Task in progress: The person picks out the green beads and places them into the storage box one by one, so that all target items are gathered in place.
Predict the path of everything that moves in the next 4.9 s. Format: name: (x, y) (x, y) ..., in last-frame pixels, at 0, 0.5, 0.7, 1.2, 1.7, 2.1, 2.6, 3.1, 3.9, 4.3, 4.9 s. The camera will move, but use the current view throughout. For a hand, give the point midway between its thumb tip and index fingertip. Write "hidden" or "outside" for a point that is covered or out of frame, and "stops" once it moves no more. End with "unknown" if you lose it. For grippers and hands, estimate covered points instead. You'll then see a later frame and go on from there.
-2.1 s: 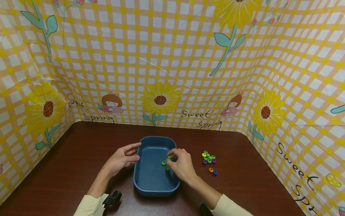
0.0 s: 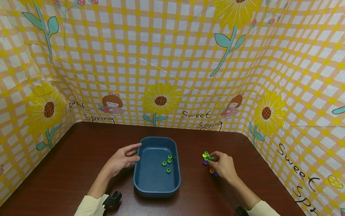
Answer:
green bead: (210, 161) (210, 161) (210, 161) (210, 162) (211, 163) (211, 162) (205, 154) (193, 148) (176, 146) (169, 148) (167, 150)
right hand: (218, 158) (218, 161) (218, 161) (218, 162) (218, 163) (217, 162) (212, 153) (200, 147) (184, 145) (177, 147) (175, 149)

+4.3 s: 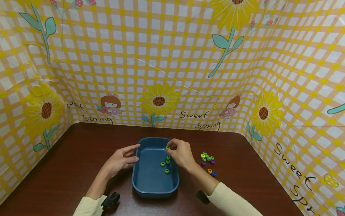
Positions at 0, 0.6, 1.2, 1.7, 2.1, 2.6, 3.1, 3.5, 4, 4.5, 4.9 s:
green bead: (168, 148) (166, 151) (165, 153) (165, 154) stops
right hand: (176, 147) (174, 150) (173, 152) (173, 153) stops

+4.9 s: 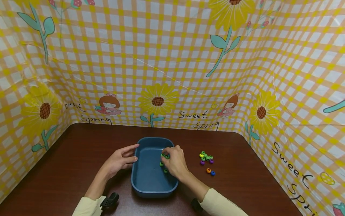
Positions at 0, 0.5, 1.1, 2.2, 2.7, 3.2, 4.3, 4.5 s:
right hand: (171, 155) (171, 154) (171, 154) (190, 147) (209, 148) (217, 151) (219, 155) (219, 156)

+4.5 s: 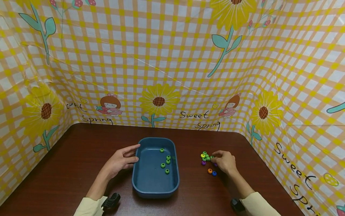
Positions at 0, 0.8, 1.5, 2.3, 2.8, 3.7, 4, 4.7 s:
green bead: (212, 158) (213, 156) (208, 150) (195, 147) (186, 145) (169, 147) (166, 150) (164, 154)
right hand: (220, 156) (221, 156) (216, 149) (202, 146) (194, 145) (178, 146) (175, 149) (173, 153)

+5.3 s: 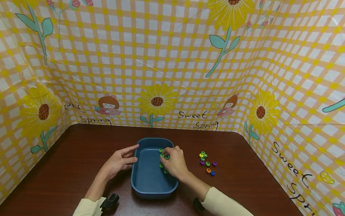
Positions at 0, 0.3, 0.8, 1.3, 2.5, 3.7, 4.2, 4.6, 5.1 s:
right hand: (171, 155) (170, 155) (170, 155) (170, 155) (171, 156) (171, 155) (177, 149) (190, 148) (205, 152)

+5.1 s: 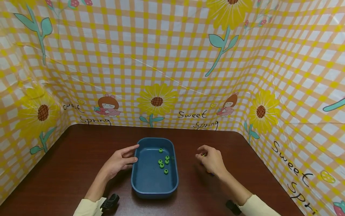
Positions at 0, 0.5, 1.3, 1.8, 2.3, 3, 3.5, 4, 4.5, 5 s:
green bead: hidden hidden (207, 163) (208, 162) (203, 153) (189, 148) (177, 147) (169, 150) (165, 153) (164, 154)
right hand: (205, 152) (214, 158) (214, 161) (215, 161) (211, 154) (197, 148) (185, 146) (177, 149) (173, 152) (172, 153)

